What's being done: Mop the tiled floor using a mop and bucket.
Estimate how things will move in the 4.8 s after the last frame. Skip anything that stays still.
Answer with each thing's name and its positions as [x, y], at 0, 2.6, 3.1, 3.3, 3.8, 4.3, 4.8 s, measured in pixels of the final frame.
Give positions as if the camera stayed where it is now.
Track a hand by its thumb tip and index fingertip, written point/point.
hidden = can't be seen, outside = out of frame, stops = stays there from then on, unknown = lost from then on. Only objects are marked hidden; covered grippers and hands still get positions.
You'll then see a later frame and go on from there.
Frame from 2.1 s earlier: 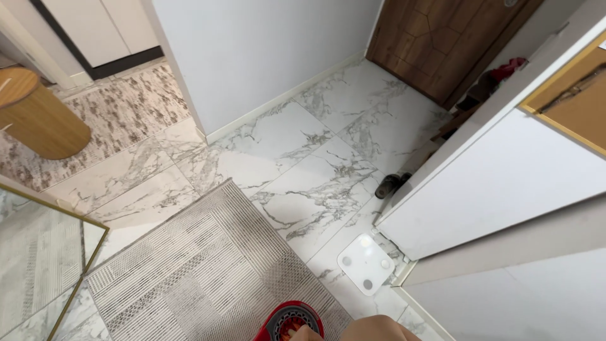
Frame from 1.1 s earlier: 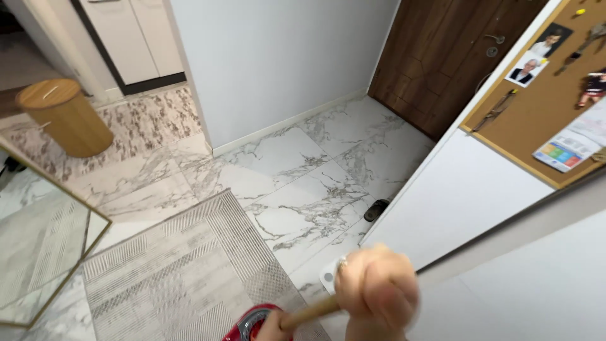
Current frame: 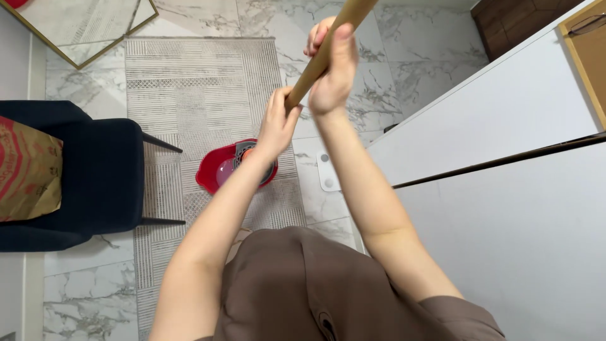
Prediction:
orange mop with wooden handle: [308, 80] hidden hidden hidden [329, 96] [352, 73] outside

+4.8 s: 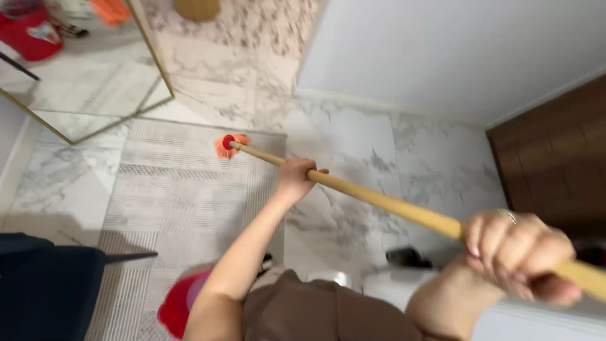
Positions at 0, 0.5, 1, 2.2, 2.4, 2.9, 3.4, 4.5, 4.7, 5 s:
orange mop with wooden handle: [322, 178] [277, 94] [266, 44] outside [270, 11] outside outside [222, 224] [207, 220] [194, 206]
left hand: [327, 166]/[310, 172] [306, 120]/[306, 114] [293, 71]/[289, 67] [289, 33]/[286, 33] [277, 40]/[274, 38] outside/[274, 2] outside [208, 211]/[226, 245] [200, 223]/[207, 239] [167, 209]/[173, 217]
right hand: [589, 297]/[529, 275] [307, 113]/[311, 114] [292, 61]/[298, 61] outside outside outside outside [212, 210]/[216, 214] [197, 211]/[202, 214] [136, 105]/[139, 120]

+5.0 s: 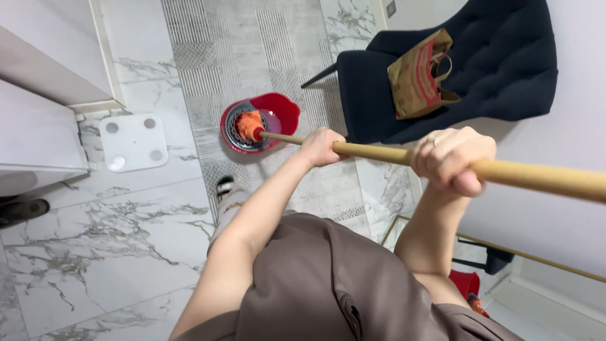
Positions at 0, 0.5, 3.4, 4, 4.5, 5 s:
orange mop with wooden handle: [339, 148] [316, 134] [295, 73] [330, 84] [334, 87] [328, 117]
left hand: [345, 154]/[338, 149] [314, 148]/[308, 147] [277, 126]/[279, 126] [315, 101]/[314, 89] [314, 99]/[316, 75] [335, 117]/[323, 120]
right hand: [459, 175]/[439, 175] [500, 190]/[466, 175] outside [355, 53]/[354, 70] [380, 54]/[370, 49] [446, 77]/[431, 85]

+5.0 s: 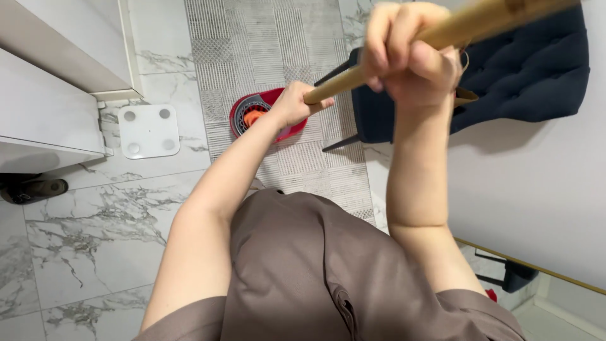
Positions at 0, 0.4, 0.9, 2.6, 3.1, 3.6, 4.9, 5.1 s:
orange mop with wooden handle: [316, 94] [317, 87] [310, 108] [276, 112] [270, 109] [270, 119] outside outside
left hand: [333, 102]/[321, 105] [321, 96]/[310, 95] [307, 131]/[301, 129] [276, 111]/[276, 112] [272, 115]/[270, 115] [271, 120]/[269, 119] [313, 318]/[311, 304] outside/[317, 335]
right hand: [416, 27]/[406, 42] [399, 7]/[387, 48] outside unknown

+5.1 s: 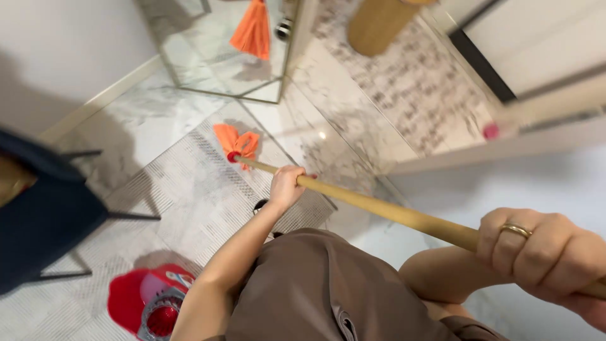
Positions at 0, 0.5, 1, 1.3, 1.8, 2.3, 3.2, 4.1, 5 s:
orange mop with wooden handle: [308, 183] [367, 146] [364, 99] [392, 109] [429, 131] [378, 90] [405, 68] [415, 32] [355, 27]
left hand: [310, 181]/[302, 182] [368, 164]/[359, 160] [361, 127]/[364, 122] [396, 150]/[391, 143] [420, 164]/[419, 162] [370, 120]/[366, 119] [397, 100]/[397, 101] [420, 54]/[407, 63] [373, 43]/[367, 42]
right hand: outside/[549, 288] [402, 189]/[414, 197] [379, 136]/[384, 138] [430, 142]/[435, 144] [498, 140]/[502, 153] [437, 101]/[450, 110] [479, 56]/[488, 69] [494, 15]/[495, 29] [414, 24]/[417, 28]

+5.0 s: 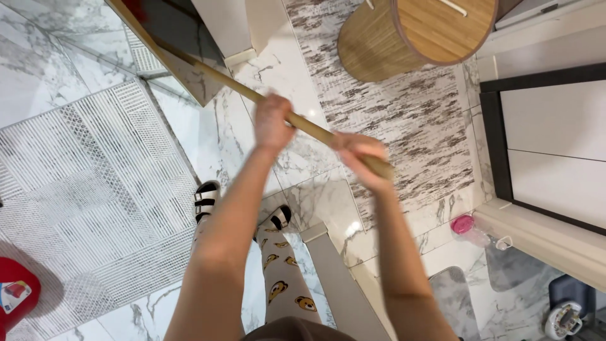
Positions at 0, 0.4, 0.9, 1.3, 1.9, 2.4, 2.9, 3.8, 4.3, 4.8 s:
orange mop with wooden handle: [258, 99] [324, 125] [222, 83] [308, 145] [276, 265] [267, 263] outside outside outside outside
left hand: [302, 118]/[290, 116] [352, 137]/[355, 138] [260, 106]/[252, 83] [335, 149]/[319, 149] [306, 246]/[291, 251] [284, 246]/[274, 247] outside outside outside outside
right hand: [340, 153]/[343, 161] [482, 179]/[472, 187] [284, 111]/[284, 117] [440, 227]/[434, 230] outside outside outside outside outside outside

